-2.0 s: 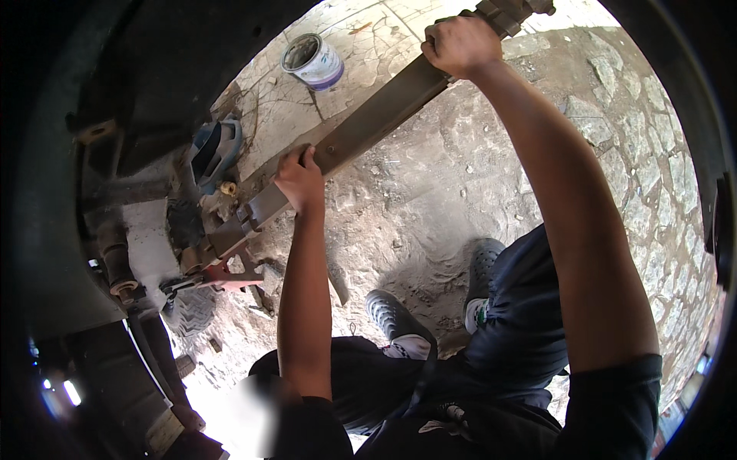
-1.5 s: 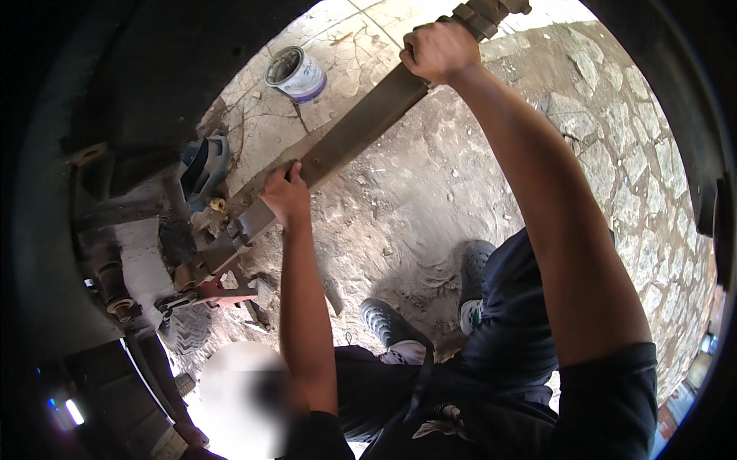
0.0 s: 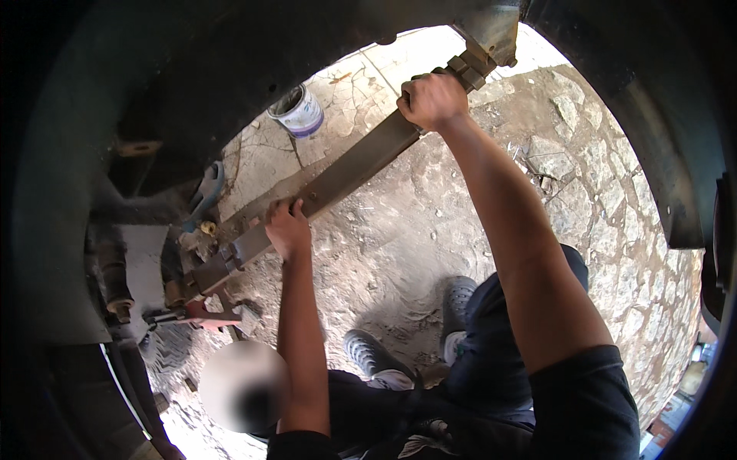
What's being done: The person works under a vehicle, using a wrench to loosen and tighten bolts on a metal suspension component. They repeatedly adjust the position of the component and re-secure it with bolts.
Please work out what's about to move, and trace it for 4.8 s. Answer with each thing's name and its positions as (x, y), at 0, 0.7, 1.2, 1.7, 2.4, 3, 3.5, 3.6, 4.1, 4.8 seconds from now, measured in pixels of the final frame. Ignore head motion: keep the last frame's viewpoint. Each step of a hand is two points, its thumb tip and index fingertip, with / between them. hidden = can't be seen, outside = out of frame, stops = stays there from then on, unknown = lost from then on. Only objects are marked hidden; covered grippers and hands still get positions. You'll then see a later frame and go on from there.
left hand: (298, 200)/(291, 203) (298, 206)/(291, 206) (304, 206)/(296, 209) (305, 194)/(298, 196) (303, 195)/(296, 196) (311, 192)/(300, 193) (308, 190)/(301, 193) (308, 197)/(303, 198) (306, 190)/(300, 188) (308, 195)/(299, 196)
right hand: (401, 100)/(414, 101) (400, 98)/(411, 101) (406, 94)/(414, 91) (406, 94)/(416, 93) (404, 96)/(411, 95) (411, 90)/(420, 94) (415, 90)/(423, 95) (413, 92)/(423, 94) (417, 88)/(428, 90) (406, 97)/(414, 98)

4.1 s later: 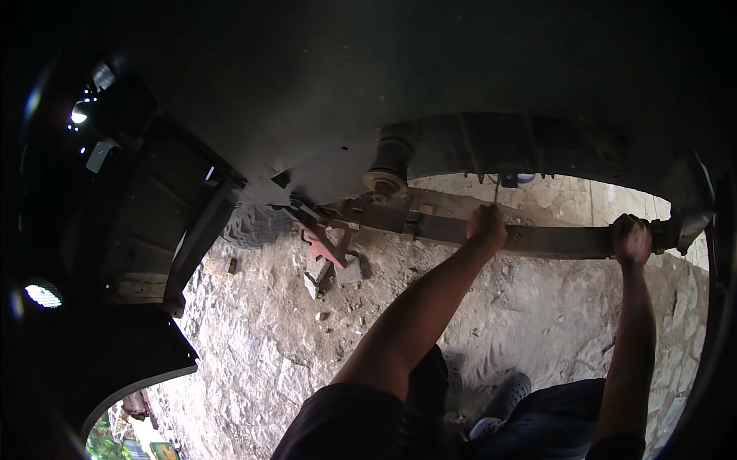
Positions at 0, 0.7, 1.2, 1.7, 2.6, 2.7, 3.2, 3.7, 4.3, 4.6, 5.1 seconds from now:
left hand: (497, 225)/(493, 220) (493, 230)/(485, 224) (501, 235)/(495, 230) (498, 236)/(491, 228) (495, 242)/(489, 237) (495, 236)/(489, 231) (495, 230)/(488, 225) (499, 234)/(490, 228) (499, 227)/(491, 225) (503, 227)/(496, 224) (526, 235)/(521, 229)

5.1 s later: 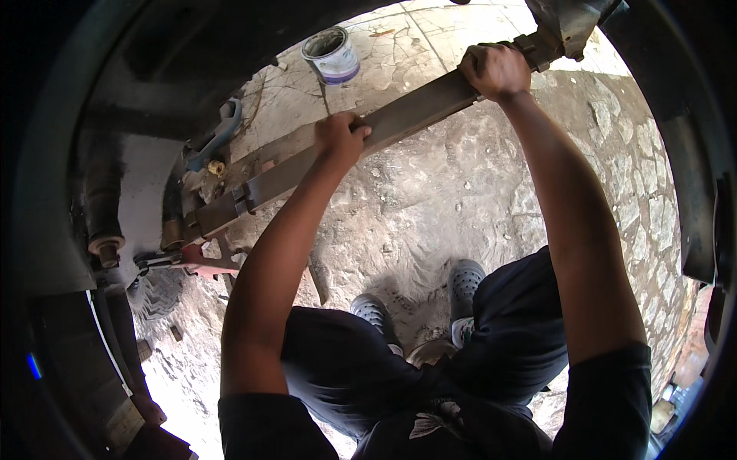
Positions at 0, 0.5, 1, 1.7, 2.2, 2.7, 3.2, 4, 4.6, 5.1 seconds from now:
left hand: (369, 128)/(361, 124) (366, 131)/(357, 132) (381, 125)/(373, 124) (401, 135)/(394, 132) (413, 93)/(405, 91) (449, 74)/(447, 73) (455, 93)/(452, 90) (449, 103)/(444, 99) (445, 88)/(441, 86) (441, 131)/(436, 128)
right hand: (463, 55)/(475, 60) (460, 59)/(472, 60) (462, 58)/(481, 59) (459, 59)/(473, 63) (461, 59)/(474, 60) (461, 58)/(475, 61) (458, 59)/(472, 62) (456, 61)/(468, 64) (463, 60)/(466, 57) (453, 138)/(450, 133)

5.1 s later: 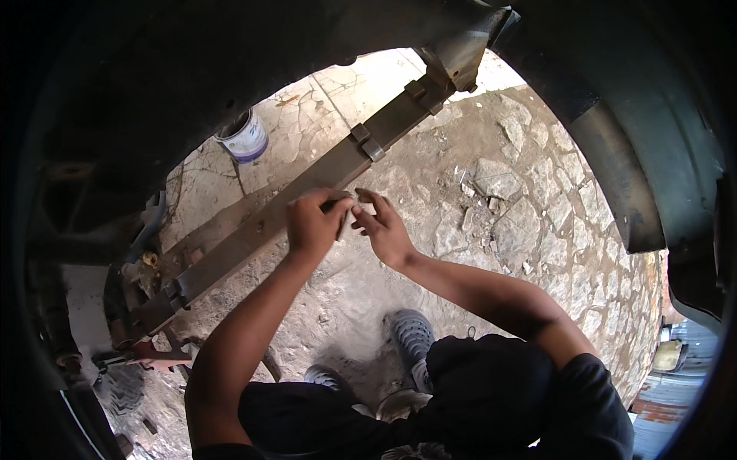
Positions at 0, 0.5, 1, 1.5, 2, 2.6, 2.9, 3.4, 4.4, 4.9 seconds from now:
small piece of brown sandpaper: (339, 201) (375, 194) (417, 168) (433, 160) (433, 102) (425, 96) (424, 100) (421, 95) (389, 106) (374, 114)
left hand: (345, 199)/(341, 196) (358, 192)/(341, 173) (333, 156)/(320, 157) (330, 154)/(316, 161) stops
right hand: (358, 203)/(356, 197) (383, 195)/(369, 196) (416, 170)/(415, 167) (436, 166)/(436, 160) (436, 106)/(441, 102) (425, 98)/(432, 94) (425, 102)/(431, 99) (421, 95)/(428, 92) (397, 107)/(397, 110) (385, 113)/(383, 117)

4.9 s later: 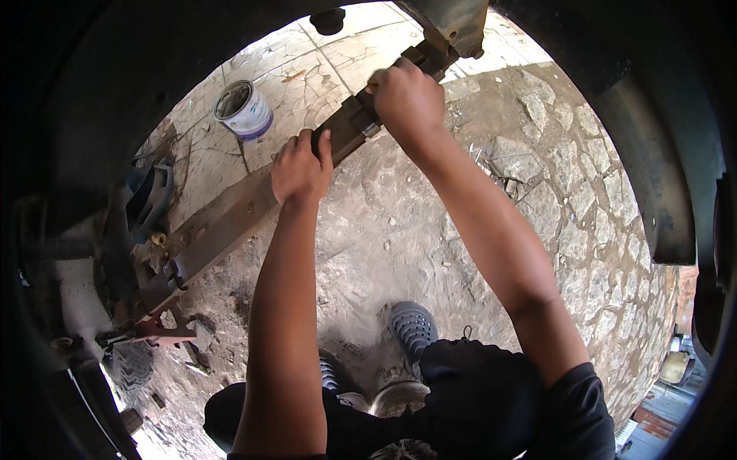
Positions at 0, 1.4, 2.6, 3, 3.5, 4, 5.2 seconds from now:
small piece of brown sandpaper: (371, 86) (370, 106) (343, 114) (352, 112) (343, 121) (361, 110) (359, 112)
right hand: (383, 84)/(381, 89) (378, 105)/(374, 100) (348, 115)/(347, 107) (358, 112)/(355, 104) (346, 121)/(346, 115) (364, 109)/(362, 102) (365, 108)/(359, 100)

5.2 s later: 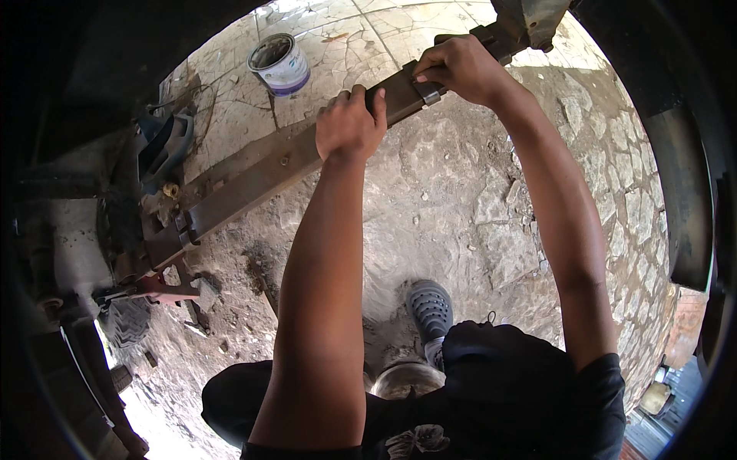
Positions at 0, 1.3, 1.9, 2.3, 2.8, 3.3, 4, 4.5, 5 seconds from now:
small piece of brown sandpaper: (417, 78) (542, 157) (491, 55) (452, 84) (374, 51) (385, 62) (394, 71) stops
left hand: (379, 93)/(359, 99) (369, 93)/(350, 96) (379, 92)/(361, 92) (448, 92)/(423, 103) (359, 71)/(369, 66) (356, 84)/(363, 84) (413, 78)/(406, 58) (407, 70)/(404, 70) (409, 79)/(400, 75)
right hand: (424, 75)/(418, 66) (542, 170)/(546, 146) (509, 74)/(494, 61) (469, 100)/(451, 99) (386, 57)/(378, 58) (318, 86)/(354, 26) (321, 69)/(334, 29) (412, 33)/(418, 12) (566, 39)/(539, 13)

